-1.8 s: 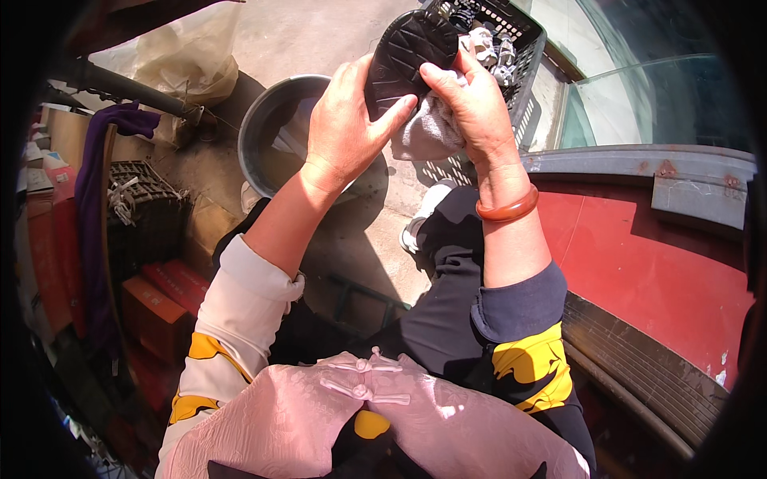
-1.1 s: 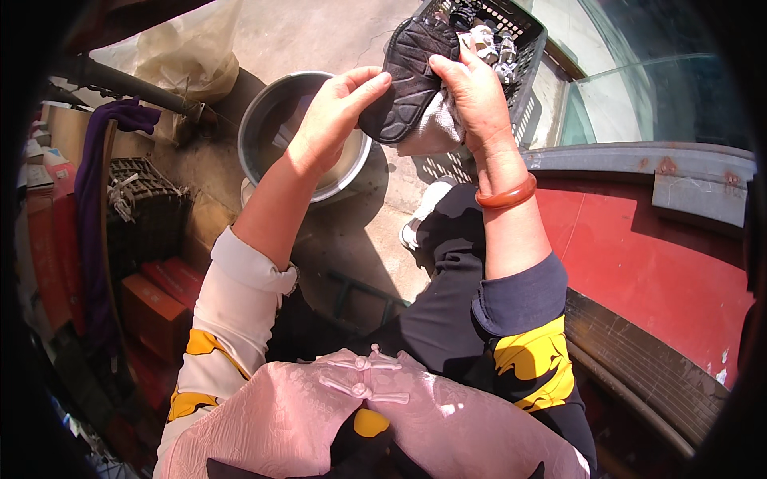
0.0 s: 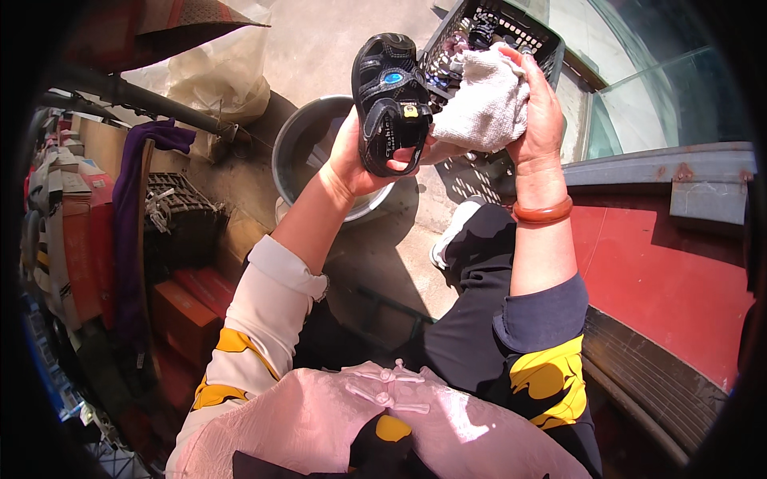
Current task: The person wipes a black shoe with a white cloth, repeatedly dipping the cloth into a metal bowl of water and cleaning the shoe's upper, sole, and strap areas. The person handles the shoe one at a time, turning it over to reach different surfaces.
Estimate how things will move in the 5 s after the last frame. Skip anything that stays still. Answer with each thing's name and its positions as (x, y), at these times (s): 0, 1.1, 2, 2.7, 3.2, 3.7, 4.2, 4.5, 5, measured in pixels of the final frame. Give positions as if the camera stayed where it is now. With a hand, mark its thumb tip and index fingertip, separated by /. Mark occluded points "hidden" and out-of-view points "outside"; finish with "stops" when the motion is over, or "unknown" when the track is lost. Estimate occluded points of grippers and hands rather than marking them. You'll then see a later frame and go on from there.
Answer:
black child's sandal with blue ovals: (391, 103) (397, 115) (383, 153) (399, 151) (412, 148) (423, 144) (423, 150) (422, 156) (428, 155)
white cloth: (482, 103) (460, 89) (391, 90) (472, 97) (471, 108) (474, 111) (474, 112) (474, 121) (474, 129)
left hand: (381, 94)/(426, 103) (388, 100)/(429, 129) (372, 107)/(419, 124) (397, 135)/(435, 176) (398, 140)/(420, 138) (410, 149)/(428, 136) (405, 161)/(427, 140) (407, 167)/(429, 146) (407, 154)/(433, 137)
right hand: (530, 58)/(502, 49) (466, 64)/(471, 49) (392, 124)/(378, 101) (489, 58)/(454, 60) (442, 98)/(437, 82) (456, 87)/(437, 85) (454, 89)/(430, 88) (452, 89)/(426, 97) (452, 85)/(427, 97)

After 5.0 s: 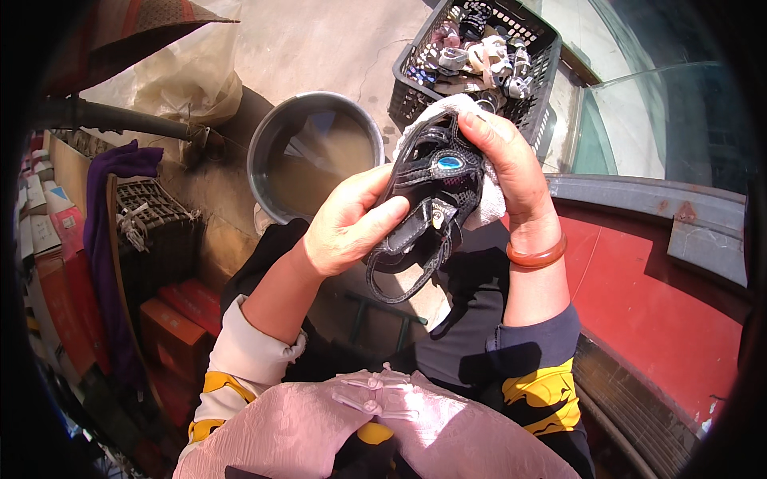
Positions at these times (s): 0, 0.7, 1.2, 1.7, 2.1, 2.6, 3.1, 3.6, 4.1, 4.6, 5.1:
black child's sandal with blue ovals: (428, 198) (431, 156) (422, 161) (440, 146) (450, 166) (444, 181) (450, 183) (436, 180) (365, 126) (327, 117) (343, 132)
white cloth: (482, 168) (493, 158) (473, 189) (528, 104) (517, 107) (490, 114) (475, 109) (455, 84) (446, 130) (388, 150) (445, 132)
left hand: (405, 200)/(432, 173) (411, 174)/(421, 154) (401, 160)/(419, 141) (395, 164)/(392, 111) (398, 174)/(409, 156) (394, 178)/(408, 167) (393, 174)/(406, 169) (408, 153)/(449, 173) (335, 112)/(375, 102) (298, 114)/(338, 93) (302, 126)/(370, 102)
right hand: (460, 114)/(427, 124) (486, 96)/(467, 91) (478, 94)/(450, 96) (532, 112)/(513, 80) (511, 136)/(505, 96) (486, 154)/(496, 107) (504, 165)/(508, 108) (490, 96)/(464, 78) (489, 104)/(474, 79) (402, 148)/(386, 127) (497, 106)/(454, 93)

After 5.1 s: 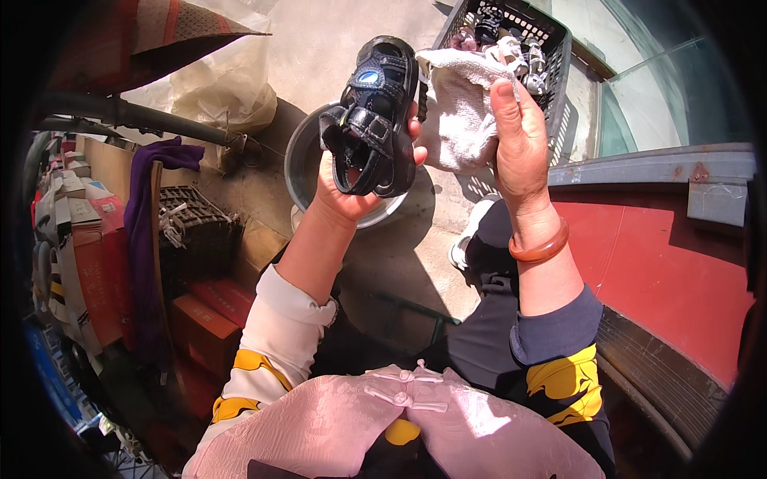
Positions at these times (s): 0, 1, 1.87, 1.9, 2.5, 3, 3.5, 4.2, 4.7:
black child's sandal with blue ovals: (375, 116) (394, 123) (172, 239) (149, 257) (67, 328) hidden hidden hidden hidden
white cloth: (461, 108) (477, 98) (488, 117) (483, 119) (463, 124) (462, 135) (455, 174) (445, 297) (461, 280)
left hand: (339, 110)/(397, 90) (377, 127)/(385, 96) (166, 250)/(161, 209) (138, 266)/(134, 228) (59, 337)/(59, 332) (82, 403)/(72, 388) (278, 413)/(279, 410) (287, 390)/(284, 387) (280, 390)/(274, 389)
right hand: (501, 79)/(466, 76) (524, 82)/(487, 56) (511, 70)/(497, 59) (510, 71)/(499, 61) (481, 73)/(485, 59) (478, 65)/(457, 65) (464, 108)/(446, 119) (427, 264)/(415, 226) (466, 255)/(448, 229)

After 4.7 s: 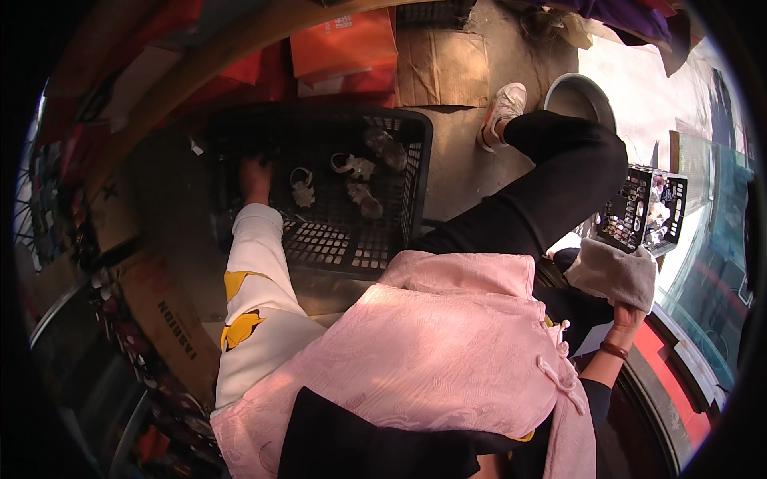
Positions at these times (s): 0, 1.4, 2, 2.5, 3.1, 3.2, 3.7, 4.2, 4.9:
black child's sandal with blue ovals: (256, 144) (701, 208) (684, 191) (689, 195) (683, 176) (683, 183) (689, 203) stops
white cloth: (614, 273) (673, 236) (657, 224) (665, 234) (673, 240) (679, 246) (680, 243) (671, 237) (665, 232)
left hand: (271, 162)/(262, 154) (723, 201)/(715, 186) (704, 180)/(699, 186) (702, 177)/(698, 183) (693, 153)/(688, 162) (693, 163)/(688, 173) (694, 184)/(689, 200) (697, 189)/(693, 205) (696, 206)/(686, 205)
right hand: (645, 272)/(642, 253) (677, 227)/(679, 216) (662, 209)/(669, 203) (668, 216)/(670, 215) (688, 245)/(687, 231) (679, 219)/(692, 224) (683, 229)/(688, 225) (673, 219)/(682, 211) (667, 217)/(676, 209)

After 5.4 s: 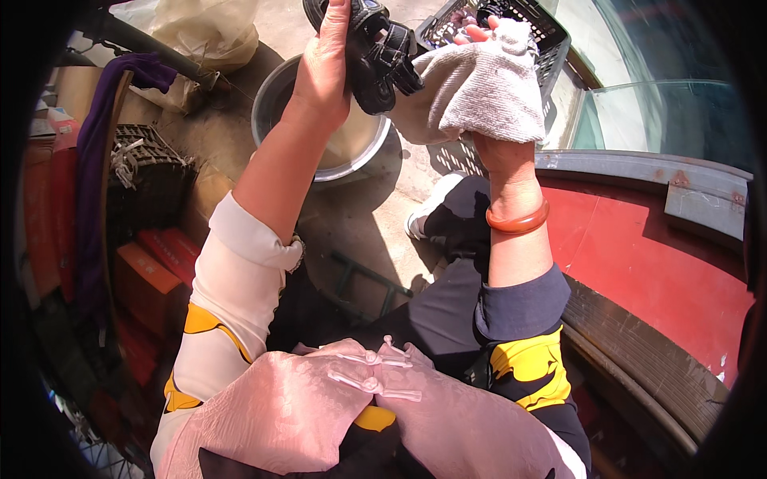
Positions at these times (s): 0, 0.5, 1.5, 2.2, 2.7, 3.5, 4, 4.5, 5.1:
black child's sandal with blue ovals: (366, 48) (426, 78) (393, 54) (461, 38) (456, 27) (403, 13) (421, 35) (423, 29) (427, 29)
white cloth: (479, 91) (488, 87) (478, 95) (491, 88) (487, 87) (507, 99) (461, 88) (471, 85) (485, 93)
left hand: (328, 1)/(370, 12) (399, 32)/(442, 43) (349, 10)/(402, 17) (426, 55)/(440, 62) (407, 39)/(438, 43) (342, 16)/(377, 6) (402, 45)/(433, 41) (388, 32)/(423, 23) (369, 39)/(394, 33)
right hand: (489, 56)/(489, 22) (465, 52)/(451, 44) (440, 64)/(441, 41) (481, 72)/(491, 65) (454, 66)/(463, 54) (546, 80)/(518, 50) (433, 72)/(440, 66) (424, 71)/(426, 48) (452, 64)/(463, 54)

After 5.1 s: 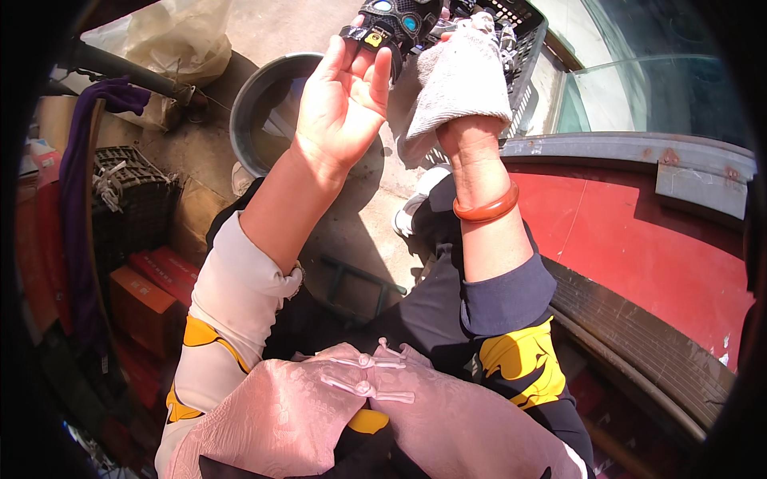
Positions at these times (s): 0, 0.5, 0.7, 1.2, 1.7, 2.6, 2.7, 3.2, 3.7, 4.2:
black child's sandal with blue ovals: (393, 24) (410, 34) (401, 33) (402, 49) (394, 29) (389, 45) (406, 68) (448, 213) (483, 307) (518, 316)
white cloth: (460, 84) (460, 83) (449, 89) (456, 85) (471, 82) (457, 111) (492, 154) (468, 263) (504, 372) (509, 360)
left hand: (334, 40)/(359, 32) (371, 51)/(410, 48) (355, 33)/(384, 34) (414, 68)/(444, 91) (359, 39)/(392, 32) (359, 67)/(405, 73) (375, 87)/(415, 96) (405, 225)/(436, 238) (452, 311)/(473, 315) (497, 323)/(513, 311)
right hand: (424, 57)/(434, 46) (416, 59)/(428, 48) (416, 74)/(431, 60) (409, 68)/(431, 41) (487, 40)/(489, 27) (412, 86)/(443, 38) (455, 135)/(510, 71) (455, 246)/(472, 234) (508, 366)/(529, 359) (512, 354)/(519, 350)

